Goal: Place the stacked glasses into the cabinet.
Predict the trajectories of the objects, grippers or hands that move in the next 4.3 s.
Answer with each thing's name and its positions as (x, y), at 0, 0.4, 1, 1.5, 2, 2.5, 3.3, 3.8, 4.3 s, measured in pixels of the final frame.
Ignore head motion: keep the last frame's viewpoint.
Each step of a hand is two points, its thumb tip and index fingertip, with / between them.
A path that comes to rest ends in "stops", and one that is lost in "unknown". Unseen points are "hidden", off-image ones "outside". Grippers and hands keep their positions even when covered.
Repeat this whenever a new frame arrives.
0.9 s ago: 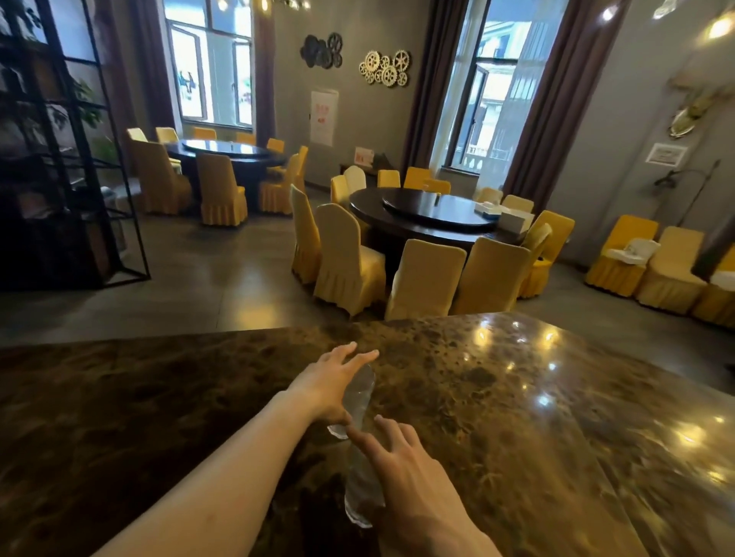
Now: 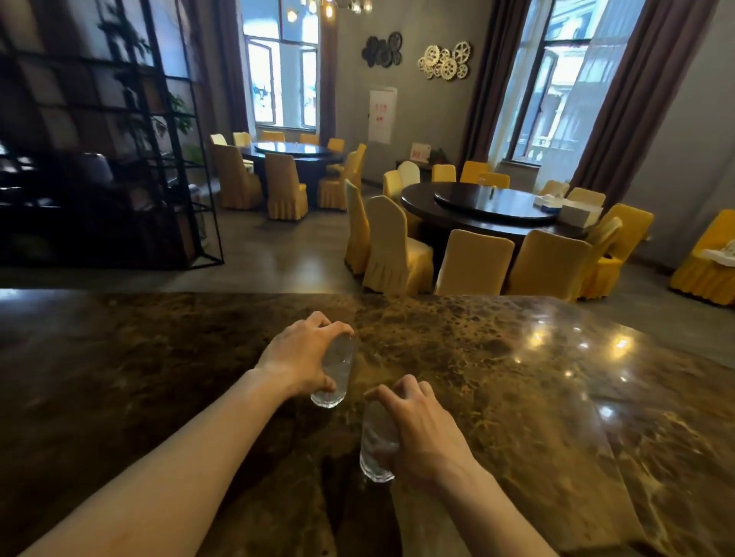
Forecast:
tall clear drinking glass: (333, 370) (333, 537) outside outside outside outside outside outside outside
tall clear drinking glass: (380, 440) outside outside outside outside outside outside stops
left hand: (339, 390)/(352, 329) outside/(348, 452) outside outside outside outside outside outside outside
right hand: (375, 446)/(367, 389) outside/(390, 512) outside outside outside outside outside/(312, 552) outside/(323, 547) outside

